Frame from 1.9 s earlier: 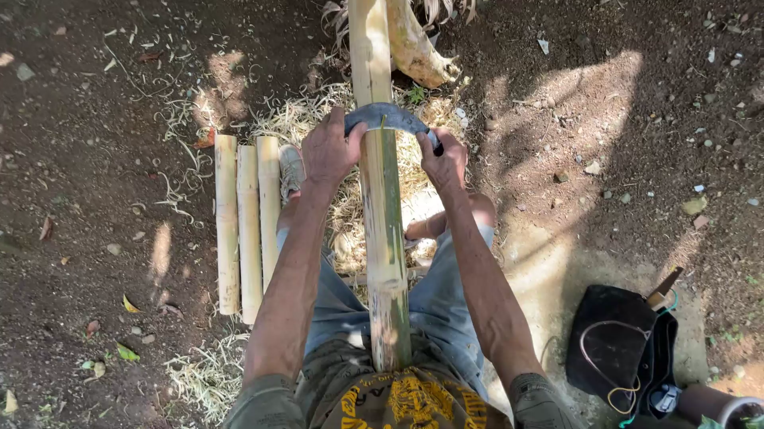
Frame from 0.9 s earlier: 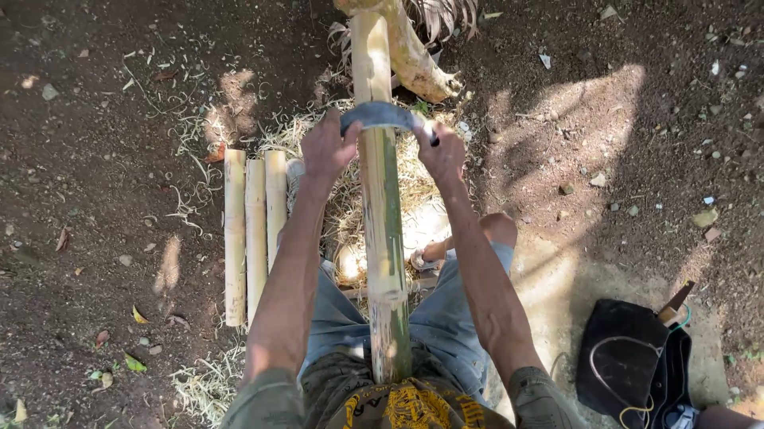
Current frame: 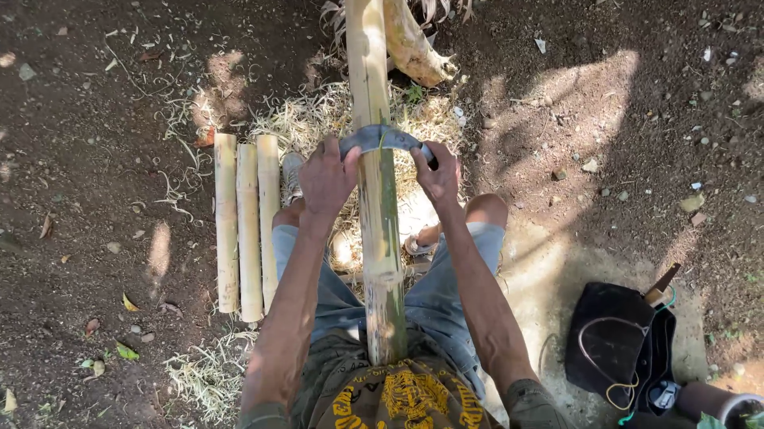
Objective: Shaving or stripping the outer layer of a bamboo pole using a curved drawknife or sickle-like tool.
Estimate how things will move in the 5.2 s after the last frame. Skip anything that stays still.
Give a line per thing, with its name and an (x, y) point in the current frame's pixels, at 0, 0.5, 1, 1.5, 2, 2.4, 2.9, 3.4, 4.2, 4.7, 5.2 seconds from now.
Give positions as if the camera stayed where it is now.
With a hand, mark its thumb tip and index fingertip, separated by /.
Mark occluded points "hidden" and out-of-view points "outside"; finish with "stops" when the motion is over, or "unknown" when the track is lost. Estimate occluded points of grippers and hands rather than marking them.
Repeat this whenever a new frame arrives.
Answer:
curved steel sickle: (395, 138) (406, 204) (393, 97) (400, 141) (407, 203) (419, 201) (436, 188) (473, 184) (456, 143) (410, 123) (400, 97)
long partly peeled green bamboo pole: (377, 170) (377, 170) (377, 170) (377, 170) (377, 170) (377, 170) (377, 170) (377, 170) (390, 190) (376, 179) (376, 179)
left hand: (356, 147)/(336, 147) (370, 216)/(351, 219) (358, 102)/(341, 102) (367, 146)/(347, 147) (376, 210)/(355, 208) (384, 234)/(373, 208) (407, 241)/(399, 214) (436, 306)/(446, 265) (420, 308)/(405, 271) (402, 242)/(366, 209) (377, 190)/(344, 169)
right hand: (413, 151)/(421, 150) (427, 212)/(436, 221) (414, 115)/(422, 129) (419, 155)/(423, 159) (428, 218)/(436, 230) (441, 232)/(441, 239) (454, 228)/(445, 238) (473, 225)/(461, 236) (478, 196)/(470, 218) (445, 151)/(455, 157) (434, 115)/(445, 125)

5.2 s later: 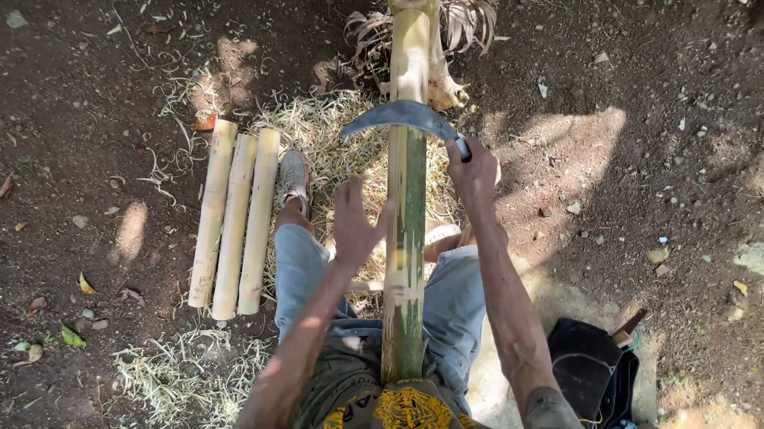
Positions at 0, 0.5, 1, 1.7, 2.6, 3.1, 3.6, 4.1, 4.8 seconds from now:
curved steel sickle: (423, 117) (415, 104) (419, 157) (426, 125) (426, 201) (423, 135) (422, 142) (428, 197) (422, 125)
left hand: (392, 203)/(361, 177) (374, 115)/(373, 108) (374, 167)/(362, 153) (383, 126)/(375, 124) (382, 210)/(365, 210) (384, 140)/(372, 147) (382, 145)/(369, 140) (390, 203)/(372, 204) (385, 126)/(369, 125)
right hand: (453, 141)/(460, 151) (439, 110)/(451, 113) (440, 171)/(452, 171) (446, 134)/(454, 145) (447, 209)/(459, 206) (445, 144)/(458, 160) (444, 158)/(452, 160) (448, 205)/(457, 215) (438, 136)/(447, 141)

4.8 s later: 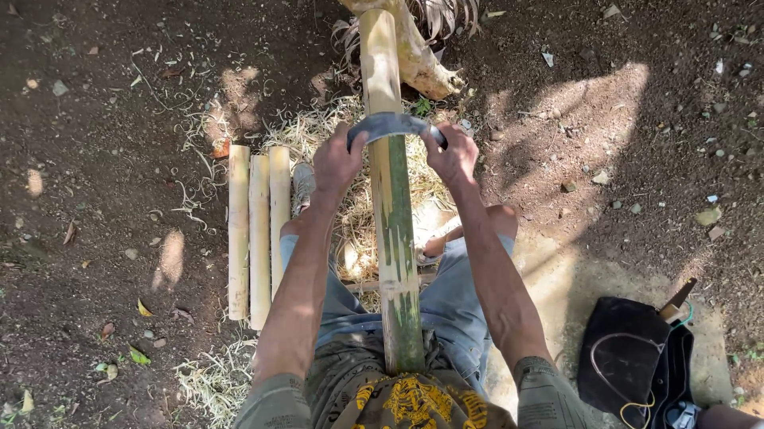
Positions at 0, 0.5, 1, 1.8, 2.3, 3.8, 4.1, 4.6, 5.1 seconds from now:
curved steel sickle: (405, 124) (422, 209) (406, 119) (432, 211) (399, 105) (409, 118) (409, 125) (423, 212) (433, 196)
long partly peeled green bamboo pole: (390, 189) (390, 189) (390, 189) (390, 189) (390, 189) (390, 189) (390, 189) (390, 189) (397, 209)
left hand: (365, 132)/(351, 134) (385, 218)/(368, 216) (368, 122)/(353, 119) (396, 217)/(381, 219) (361, 112)/(348, 113) (375, 122)/(360, 126) (378, 130)/(362, 123) (392, 222)/(377, 220) (423, 321)/(382, 277)
right hand: (425, 132)/(437, 135) (442, 212)/(454, 214) (423, 127)/(433, 136) (450, 220)/(455, 220) (424, 115)/(431, 117) (426, 126)/(435, 137) (431, 136)/(435, 144) (440, 218)/(443, 226) (457, 230)/(452, 245)

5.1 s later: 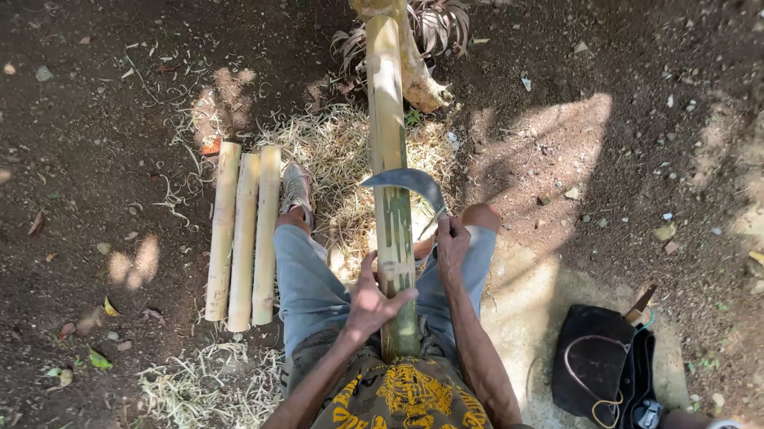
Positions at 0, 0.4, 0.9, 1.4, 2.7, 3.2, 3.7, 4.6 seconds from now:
curved steel sickle: (421, 182) (417, 180) (455, 140) (482, 116) (478, 90) (478, 92) (404, 98) (399, 114)
left hand: (412, 291)/(372, 252) (404, 285)/(383, 247) (406, 290)/(387, 253) (421, 286)/(400, 255) (409, 290)/(405, 258) (408, 290)/(405, 262) (357, 164)/(337, 147) (367, 125)/(370, 122)
right hand: (443, 215)/(437, 230) (442, 209)/(440, 219) (486, 177)/(486, 193) (494, 164)/(503, 173) (483, 141)/(499, 132) (489, 144)/(502, 132) (439, 124)/(436, 117) (424, 118)/(431, 114)

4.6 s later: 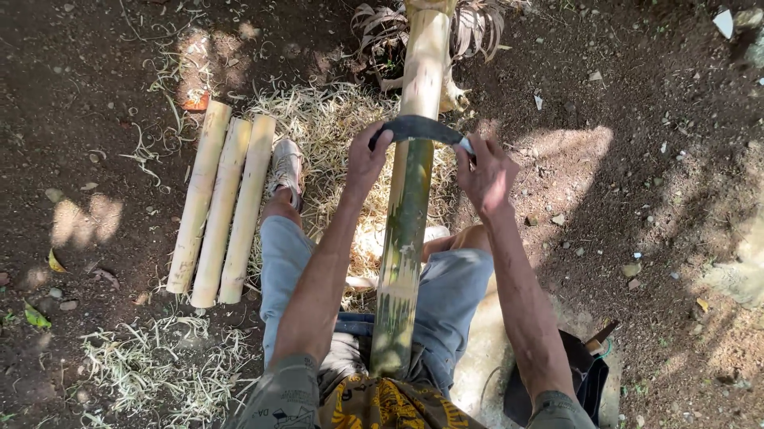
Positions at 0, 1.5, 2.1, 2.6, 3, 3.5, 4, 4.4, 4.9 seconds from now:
curved steel sickle: (430, 129) (432, 175) (436, 117) (429, 154) (431, 198) (432, 110) (428, 156) (431, 179) (431, 129)
left hand: (391, 132)/(392, 128) (384, 183)/(382, 174) (388, 124)/(389, 121) (383, 162)/(379, 154) (387, 209)/(378, 200) (390, 116)/(378, 115) (386, 162)/(371, 153) (394, 183)/(377, 178) (394, 130)/(379, 131)
right hand: (459, 142)/(466, 139) (454, 187)/(468, 192) (457, 126)/(469, 140) (454, 167)/(462, 171) (449, 209)/(468, 225) (449, 122)/(466, 133) (449, 167)/(457, 176) (450, 191)/(460, 199) (452, 143)/(460, 153)

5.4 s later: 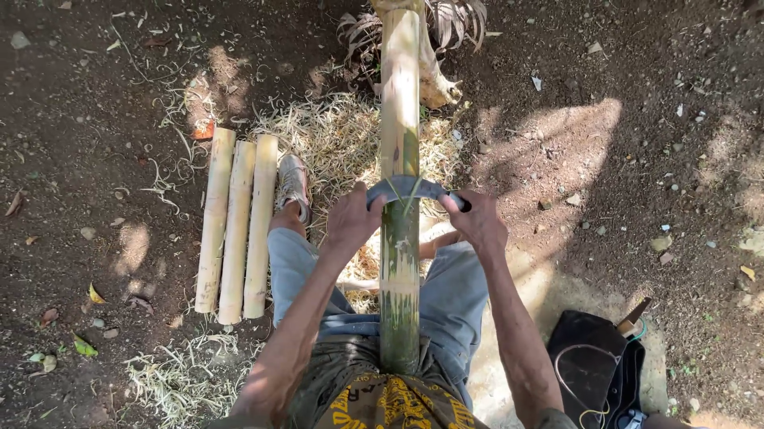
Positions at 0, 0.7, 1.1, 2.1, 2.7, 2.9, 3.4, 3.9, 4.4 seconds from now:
curved steel sickle: (421, 188) (415, 141) (416, 183) (414, 173) (410, 116) (409, 98) (415, 161) (412, 190) (411, 151)
left hand: (382, 197)/(365, 197) (379, 152)/(363, 149) (380, 189)/(363, 188) (376, 179)/(359, 180) (378, 121)/(361, 112) (378, 102)/(359, 96) (380, 164)/(363, 162) (376, 188)/(360, 187) (378, 152)/(363, 154)
right hand: (437, 197)/(451, 205) (437, 152)/(449, 166) (434, 195)/(448, 206) (431, 183)/(441, 184) (430, 130)/(435, 146) (431, 116)/(434, 124) (432, 172)/(438, 184) (432, 200)/(440, 201) (426, 166)/(431, 182)

